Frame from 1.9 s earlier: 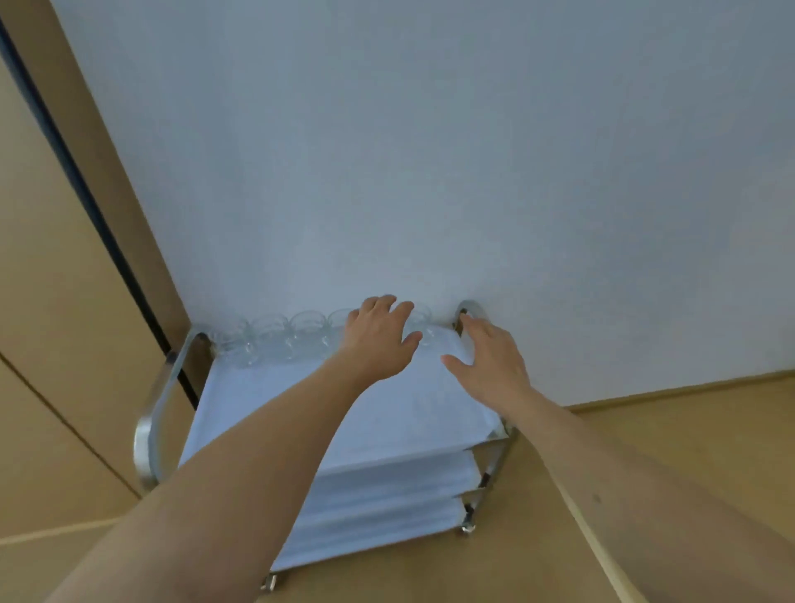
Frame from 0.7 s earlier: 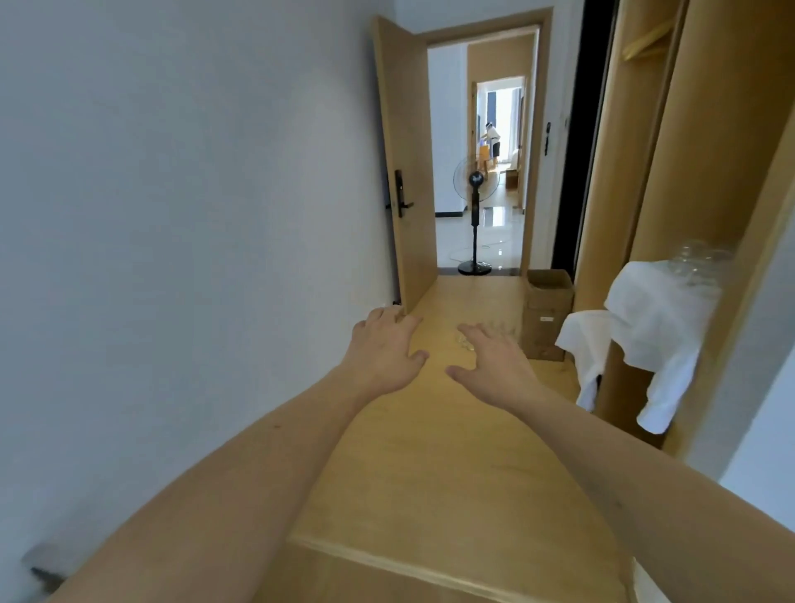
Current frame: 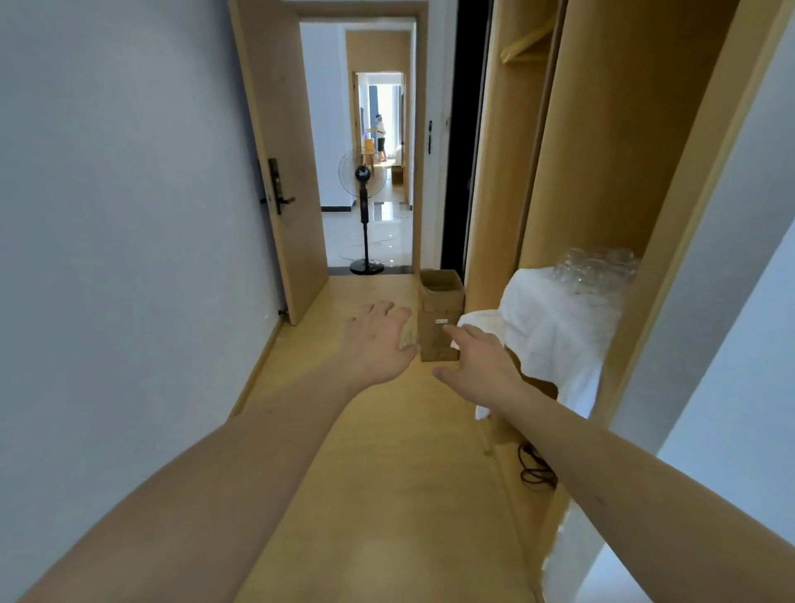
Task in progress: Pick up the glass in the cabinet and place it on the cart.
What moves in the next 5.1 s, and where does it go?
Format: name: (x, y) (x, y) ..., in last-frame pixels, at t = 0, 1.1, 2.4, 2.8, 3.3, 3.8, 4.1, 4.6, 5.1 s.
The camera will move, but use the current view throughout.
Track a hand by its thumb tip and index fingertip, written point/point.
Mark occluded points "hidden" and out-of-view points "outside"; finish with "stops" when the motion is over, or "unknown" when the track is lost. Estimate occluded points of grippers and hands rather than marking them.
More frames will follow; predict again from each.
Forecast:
clear glass mug with handle: hidden hidden (599, 252) (599, 252) (599, 252) (602, 257) (603, 264) (623, 230) (630, 190)
tall clear glass tumbler: hidden hidden (616, 254) (616, 254) (616, 254) (621, 257) (628, 256) (664, 233) (670, 199)
left hand: (417, 343)/(408, 306) (458, 269)/(466, 250) (547, 229)/(563, 218) (549, 227)/(564, 220) (581, 232)/(590, 230) (604, 259)/(616, 256) (602, 267)/(616, 264) (628, 236)/(635, 225) (633, 178)/(641, 189)
right hand: (431, 366)/(445, 328) (471, 283)/(493, 267) (559, 237)/(585, 232) (558, 242)/(588, 235) (590, 239)/(618, 231) (600, 260)/(625, 254) (605, 256)/(629, 256) (636, 231)/(676, 228) (661, 194)/(667, 199)

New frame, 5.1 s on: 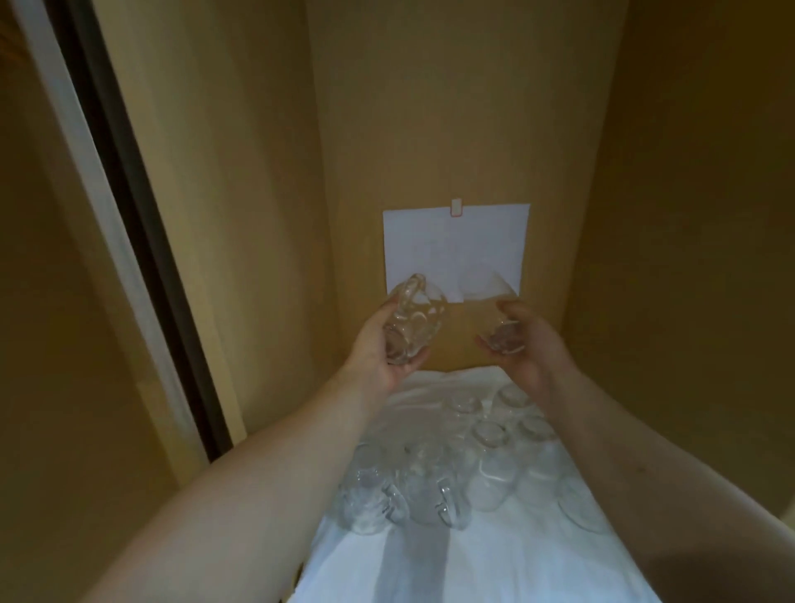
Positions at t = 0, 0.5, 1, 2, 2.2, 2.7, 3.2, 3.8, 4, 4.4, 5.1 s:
clear glass mug with handle: (414, 320) (452, 396) (625, 543) hidden hidden hidden hidden hidden hidden hidden hidden
tall clear glass tumbler: (493, 311) (559, 394) outside hidden hidden hidden hidden hidden hidden hidden hidden
left hand: (405, 299)/(409, 308) (440, 379)/(452, 404) (664, 538)/(662, 527) unknown
right hand: (492, 311)/(490, 312) (565, 397)/(553, 395) outside/(728, 538) unknown

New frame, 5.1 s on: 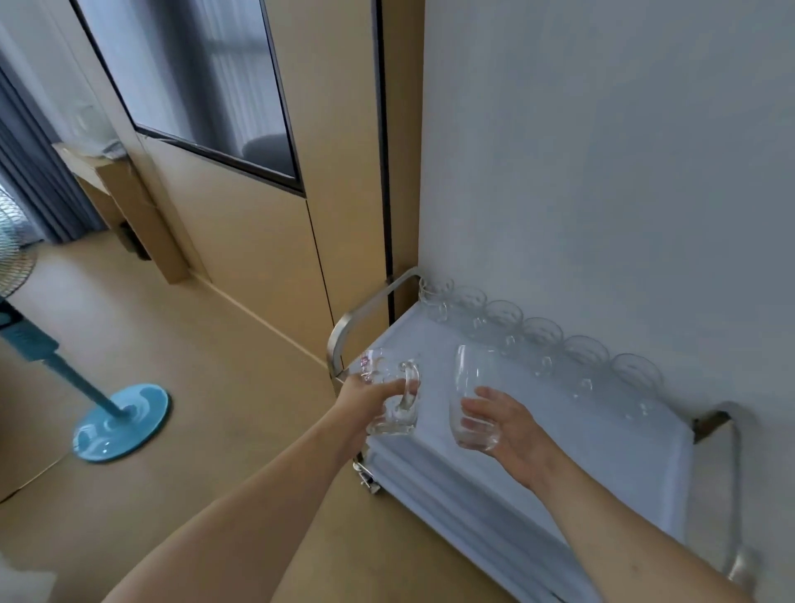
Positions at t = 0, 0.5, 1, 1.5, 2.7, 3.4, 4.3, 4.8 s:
clear glass mug with handle: (389, 392) (399, 361) (404, 333) (417, 318) stops
tall clear glass tumbler: (476, 397) (467, 344) (458, 309) (455, 302) (428, 331) (403, 466) (394, 491) (384, 499)
left hand: (420, 387)/(399, 383) (423, 359)/(404, 350) (427, 329)/(394, 318) (432, 326)/(404, 301) (411, 344)/(391, 322) (373, 462)/(379, 435) (392, 476)/(395, 454) (417, 461)/(420, 442)
right hand: (459, 405)/(468, 393) (454, 368)/(474, 361) (441, 345)/(468, 335) (440, 343)/(464, 331) (417, 371)/(449, 364) (391, 492)/(436, 472) (399, 498)/(434, 482) (420, 475)/(451, 463)

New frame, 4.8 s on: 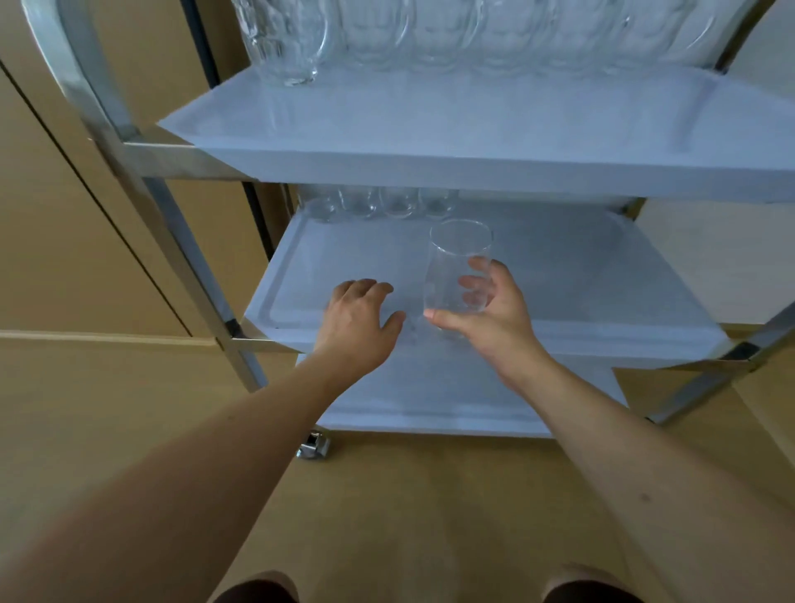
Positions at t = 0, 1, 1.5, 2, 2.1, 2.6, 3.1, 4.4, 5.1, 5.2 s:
tall clear glass tumbler: (457, 274) (507, 224) (487, 201) (479, 191) (480, 193) (485, 201) (485, 201) hidden hidden hidden
left hand: (398, 311)/(384, 286) (452, 270)/(441, 272) (454, 271)/(440, 269) (454, 269)/(441, 269) (454, 269)/(441, 268) (453, 268)/(441, 270) (460, 275)/(443, 263) unknown
right hand: (424, 312)/(466, 263) (470, 244)/(511, 225) (466, 208)/(499, 191) (461, 194)/(493, 177) (462, 194)/(495, 176) (470, 219)/(515, 186) (505, 289)/(520, 259) unknown

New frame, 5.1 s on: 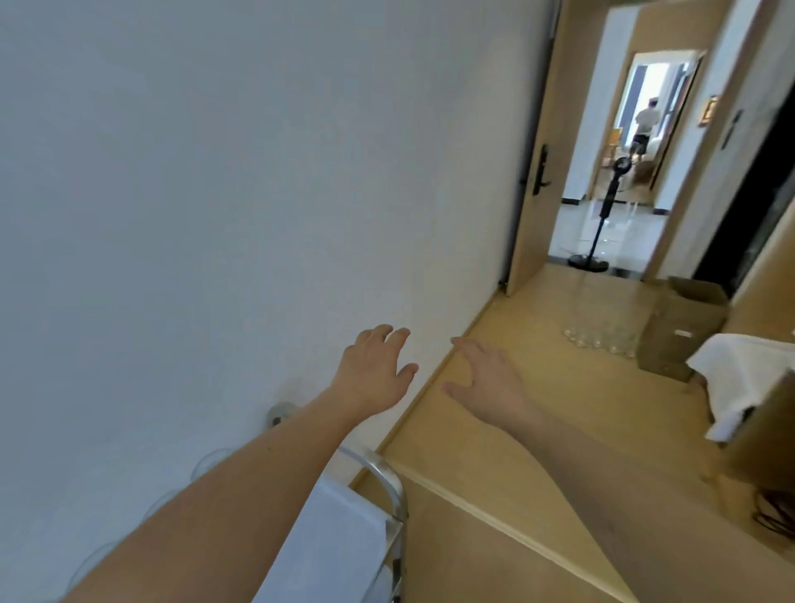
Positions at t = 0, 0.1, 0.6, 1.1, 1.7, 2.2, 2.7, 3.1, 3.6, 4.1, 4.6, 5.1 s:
left hand: (412, 361)/(401, 326) (438, 356)/(430, 320) (591, 335)/(588, 303) (688, 304)/(688, 275) (719, 278)/(725, 257) (715, 256)/(724, 240) (754, 253)/(765, 238) outside outside outside outside outside
right hand: (439, 381)/(455, 336) (466, 382)/(483, 339) (608, 358)/(634, 325) (697, 327)/(724, 301) (733, 296)/(763, 278) (728, 272)/(760, 259) (767, 270)/outside outside outside outside outside outside

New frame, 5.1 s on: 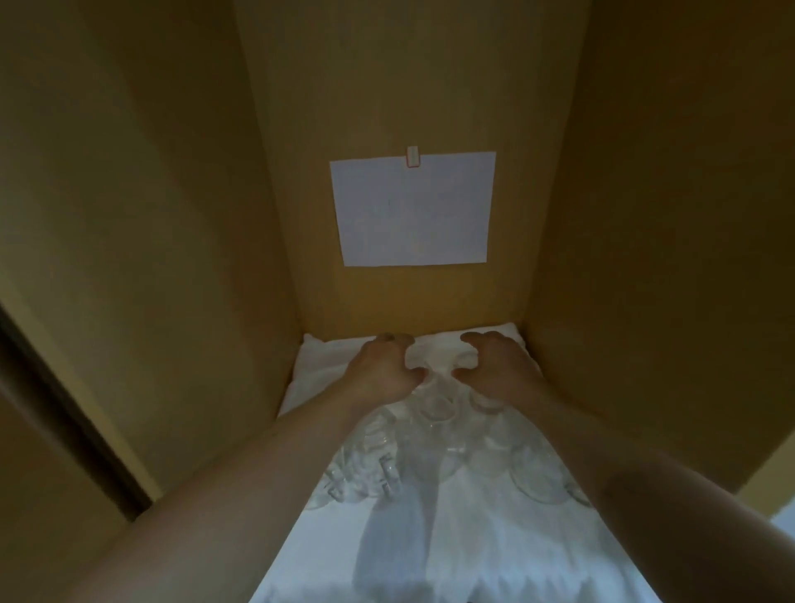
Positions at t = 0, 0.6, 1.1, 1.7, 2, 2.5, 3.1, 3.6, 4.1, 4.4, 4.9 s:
tall clear glass tumbler: hidden hidden (394, 342) (358, 251) (362, 267) (450, 375) outside hidden hidden hidden hidden
tall clear glass tumbler: (466, 371) (461, 369) (465, 351) (475, 268) (498, 280) (629, 438) hidden hidden hidden hidden hidden
left hand: (429, 368)/(409, 336) (446, 388)/(424, 363) (423, 361)/(404, 330) (385, 258)/(369, 262) (399, 299)/(391, 284) (497, 381)/(498, 357) outside unknown
right hand: (449, 370)/(464, 333) (452, 395)/(448, 362) (439, 374)/(448, 334) (464, 279)/(506, 272) (491, 283)/(483, 288) (578, 444)/(581, 407) unknown

